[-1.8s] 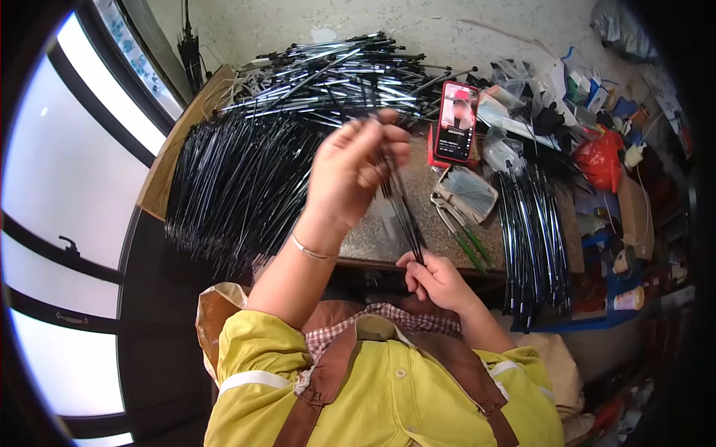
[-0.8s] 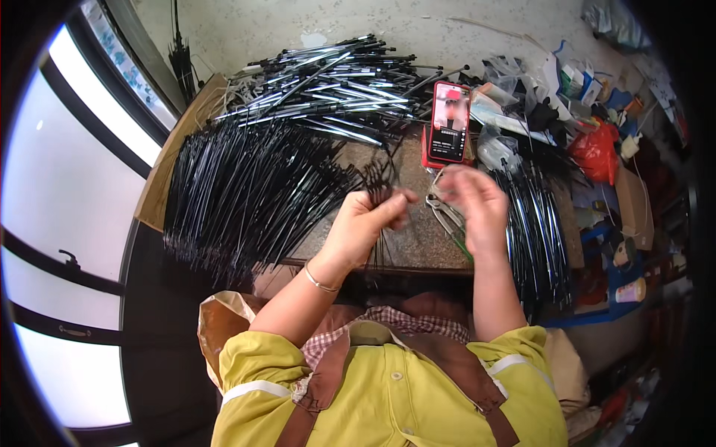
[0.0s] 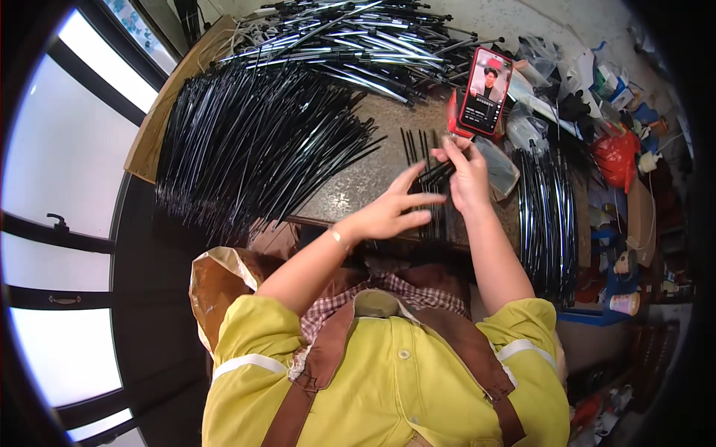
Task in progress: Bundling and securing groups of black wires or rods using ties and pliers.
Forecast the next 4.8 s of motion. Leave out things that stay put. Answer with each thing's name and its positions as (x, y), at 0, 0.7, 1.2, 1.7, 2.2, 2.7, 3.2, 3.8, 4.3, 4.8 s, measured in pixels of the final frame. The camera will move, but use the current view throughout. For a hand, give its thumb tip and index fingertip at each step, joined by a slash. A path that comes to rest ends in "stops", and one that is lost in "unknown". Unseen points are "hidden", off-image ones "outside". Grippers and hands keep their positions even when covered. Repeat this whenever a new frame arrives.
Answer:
bundle of black umbrella ribs: (428, 184) (382, 184) (408, 186) (404, 177) (406, 182) (407, 182) (409, 190) (412, 187) (412, 191) (411, 192)
thin silver tie wire: hidden hidden hidden hidden hidden hidden hidden hidden (468, 145) (461, 189)
left hand: (425, 211)/(423, 201) (405, 199)/(418, 183) (424, 194)/(436, 185) (418, 172)/(423, 166) (415, 180)/(422, 172) (416, 181)/(424, 175) (426, 201)/(429, 196) (439, 202)/(450, 197) (441, 183)/(450, 180) (438, 188)/(444, 183)
right hand: (446, 138)/(442, 142) (457, 226)/(456, 228) (434, 180)/(451, 148) (440, 164)/(445, 138) (400, 287)/(401, 276) (464, 323)/(474, 328) (428, 185)/(420, 157) (456, 136)/(452, 138) (482, 166)/(483, 159) (457, 182)/(452, 170)

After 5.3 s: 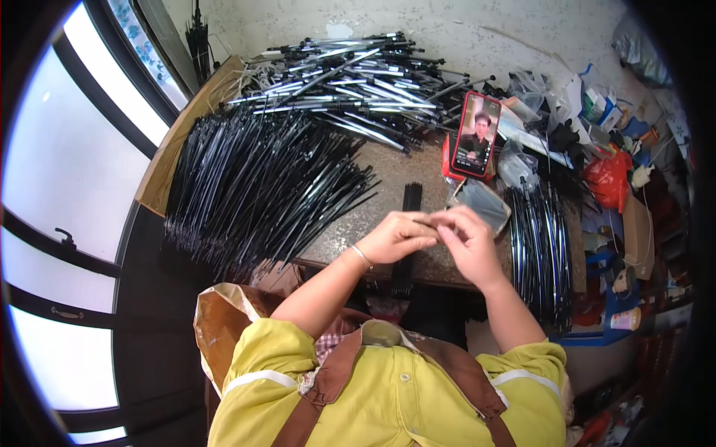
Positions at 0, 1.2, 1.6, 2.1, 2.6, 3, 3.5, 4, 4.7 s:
bundle of black umbrella ribs: (407, 237) (399, 284) (400, 293) (368, 304) (367, 307) (369, 305) (375, 308) (376, 303) (497, 216)
thin silver tie wire: (430, 225) hidden (408, 313) (337, 356) (339, 361) (341, 357) (354, 358) (366, 327) hidden
left hand: (432, 243)/(437, 238) (409, 341)/(433, 292) (403, 323)/(418, 276) (380, 317)/(395, 289) (383, 309)/(393, 290) (380, 312)/(395, 288) (385, 317)/(399, 290) (394, 311)/(407, 290) (350, 96)/(339, 103)
right hand: (443, 230)/(438, 219) (421, 234)/(413, 223) (491, 212)/(492, 210) (435, 270)/(431, 261) (430, 274)/(426, 265) (431, 271)/(426, 263) (442, 259)/(437, 253) (426, 275)/(421, 267) (544, 201)/(512, 181)

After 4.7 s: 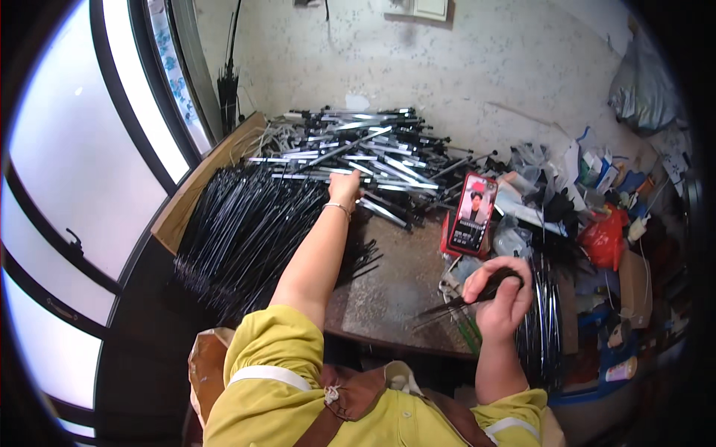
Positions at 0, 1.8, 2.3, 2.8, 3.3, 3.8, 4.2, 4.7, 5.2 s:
bundle of black umbrella ribs: (475, 294) (444, 339) (472, 308) (438, 307) (427, 303) (420, 303) (404, 325) (376, 351) (388, 323)
green-handled pliers: (461, 316) (461, 316) (461, 316) (461, 316) (461, 316) (461, 316) (461, 316) (461, 316) (433, 324)
umbrella shaft with black cap: hidden (410, 345) (450, 312) (436, 301) (430, 296) (421, 295) (401, 314) (378, 342) (391, 316)
thin silver tie wire: hidden hidden (436, 292) (438, 249) (459, 248) (455, 254) (417, 294) (388, 361) (402, 330)
left hand: (359, 170)/(349, 176) (422, 328)/(414, 290) (458, 315)/(468, 269) (442, 258)/(465, 236) (440, 266)/(450, 232) (444, 263)/(446, 236) (425, 330)/(420, 308) (408, 355)/(387, 347) (415, 340)/(397, 327)
right hand: (517, 280)/(492, 263) (454, 317)/(450, 278) (479, 293)/(493, 252) (467, 272)/(473, 231) (464, 262)/(460, 233) (445, 275)/(449, 255) (401, 316)/(413, 306) (413, 375)/(421, 359) (436, 363)/(441, 345)

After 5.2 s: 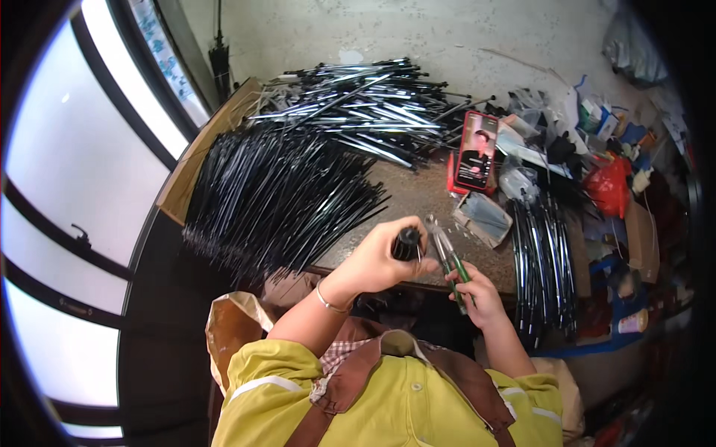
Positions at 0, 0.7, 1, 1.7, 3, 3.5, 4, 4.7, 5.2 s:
bundle of black umbrella ribs: (405, 248) (379, 236) (355, 227) (386, 226) (376, 230) (355, 241) (492, 214) (438, 206) (428, 209)
green-handled pliers: (447, 259) (431, 286) (434, 249) (431, 271) (440, 241) (464, 246) (487, 269) stops
umbrella shaft with black cap: (407, 240) (382, 226) (356, 218) (389, 216) (376, 219) (355, 241) (499, 208) (447, 197) (427, 200)
left hand: (433, 265)/(414, 252) (409, 254)/(394, 232) (389, 240)/(376, 213) (409, 247)/(411, 207) (422, 226)/(396, 206) (357, 196)/(349, 187) (427, 254)/(431, 206) (451, 185)/(441, 147) (433, 181)/(415, 158)
right hand: (454, 301)/(458, 282) (449, 316)/(445, 303) (453, 291)/(456, 264) (430, 338)/(410, 314) (444, 280)/(446, 273) (471, 267)/(486, 255) (507, 203)/(508, 191) (474, 193)/(487, 180) (431, 200)/(445, 186)

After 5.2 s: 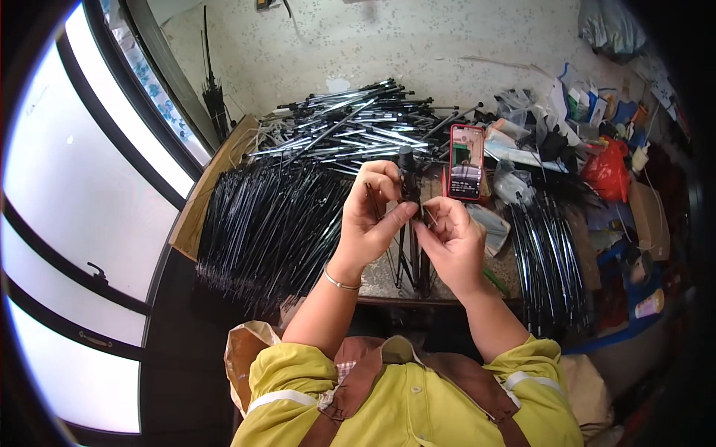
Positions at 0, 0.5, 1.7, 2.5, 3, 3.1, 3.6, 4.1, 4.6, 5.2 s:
bundle of black umbrella ribs: (414, 232) (412, 240) (440, 265) (432, 254) (423, 248) (415, 254) (410, 252) (417, 243) (412, 250) (401, 253)
umbrella shaft with black cap: (412, 223) (413, 229) (451, 245) (437, 228) (428, 227) (420, 237) (415, 229) (421, 220) (415, 236) (400, 237)
left hand: (415, 206)/(394, 186) (415, 227)/(402, 185) (438, 253)/(435, 244) (437, 242)/(440, 214) (425, 250)/(413, 217) (418, 256)/(408, 222) (418, 250)/(412, 215) (422, 243)/(423, 213) (430, 252)/(423, 234) (435, 250)/(437, 219)
right hand: (418, 223)/(430, 207) (424, 231)/(426, 211) (455, 256)/(462, 236) (445, 238)/(453, 225) (432, 245)/(441, 236) (423, 253)/(428, 243) (423, 250)/(428, 241) (424, 246)/(432, 238) stops

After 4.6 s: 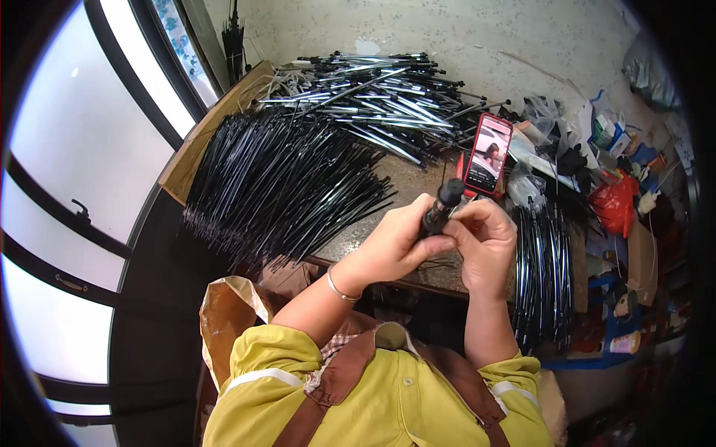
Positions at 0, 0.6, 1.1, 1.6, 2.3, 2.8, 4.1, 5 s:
bundle of black umbrella ribs: (431, 229) (421, 229) (377, 215) (384, 210) (385, 222) (376, 222) (381, 242) (388, 247)
green-handled pliers: (475, 264) (475, 264) (475, 264) (456, 262) (464, 264) (417, 264) (408, 293) (466, 246)
umbrella shaft with black cap: (437, 215) (423, 213) (370, 200) (388, 191) (393, 205) (385, 202) (383, 222) (379, 239)
left hand: (450, 235)/(445, 215) (455, 234)/(463, 201) (412, 201)/(410, 165) (436, 248)/(418, 156) (433, 240)/(431, 185) (422, 268)/(419, 212) (441, 261)/(423, 230) (377, 206)/(405, 214)
right hand: (449, 220)/(456, 210) (449, 223)/(460, 215) (484, 276)/(489, 259) (466, 302)/(474, 296) (474, 259)/(486, 238) (464, 265)/(477, 245) (417, 302)/(424, 294) (456, 265)/(471, 260)

